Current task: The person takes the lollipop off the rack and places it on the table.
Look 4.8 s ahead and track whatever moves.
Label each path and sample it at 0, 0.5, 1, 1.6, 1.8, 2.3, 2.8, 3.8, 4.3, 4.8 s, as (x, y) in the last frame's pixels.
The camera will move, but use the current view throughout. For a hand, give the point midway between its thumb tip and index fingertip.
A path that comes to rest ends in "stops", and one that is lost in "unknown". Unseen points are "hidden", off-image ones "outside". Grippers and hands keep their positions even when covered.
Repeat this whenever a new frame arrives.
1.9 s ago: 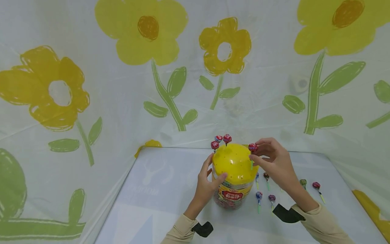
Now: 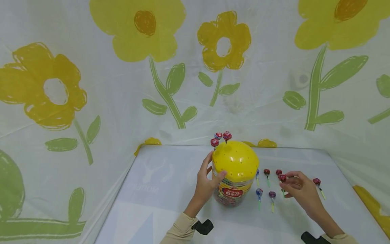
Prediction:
red lollipop with green stick: (283, 180) (285, 187) (286, 194) (285, 199) stops
right hand: (282, 180) (284, 188) (287, 197) (286, 201) (287, 201) (286, 188) (281, 169) (261, 152) (246, 143) (233, 137)

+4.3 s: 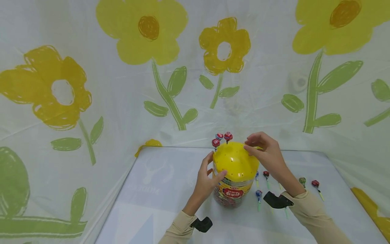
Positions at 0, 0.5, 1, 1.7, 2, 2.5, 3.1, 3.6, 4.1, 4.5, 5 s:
red lollipop with yellow stick: (228, 138) (228, 138) (227, 138) (236, 132) (245, 135) (258, 140) (272, 150) (282, 160) (292, 172) (297, 181) (297, 195)
right hand: (246, 144) (233, 138) (226, 138) (235, 133) (243, 136) (257, 143) (270, 152) (280, 162) (292, 173) (297, 182) (297, 197)

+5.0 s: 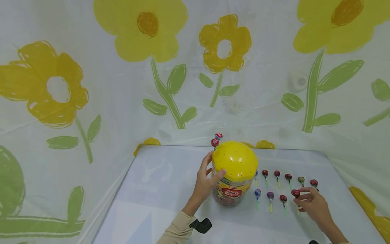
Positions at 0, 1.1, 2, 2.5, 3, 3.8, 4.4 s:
right hand: (295, 196) (296, 195) (276, 164) (260, 150) (242, 140) (219, 137) (217, 133)

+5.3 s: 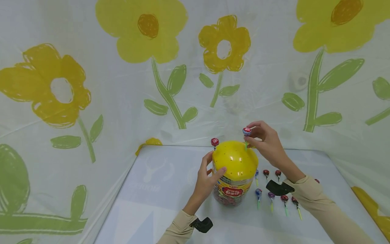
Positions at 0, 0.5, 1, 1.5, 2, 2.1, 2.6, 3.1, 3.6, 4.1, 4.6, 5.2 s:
blue and pink lollipop: (247, 133) (264, 139) (274, 146) (284, 156) (295, 169) (298, 171) (308, 185) (311, 198) (310, 205) stops
right hand: (246, 134) (263, 140) (273, 147) (284, 158) (295, 170) (298, 172) (307, 185) (311, 199) (312, 208) (303, 180) (263, 147) (218, 142)

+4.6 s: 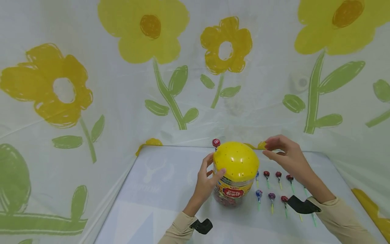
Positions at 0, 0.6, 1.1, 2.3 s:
pinkish-red lollipop: (216, 144) (216, 144) (220, 135) (306, 167)
right hand: (264, 148) (220, 143) (221, 137) (306, 168)

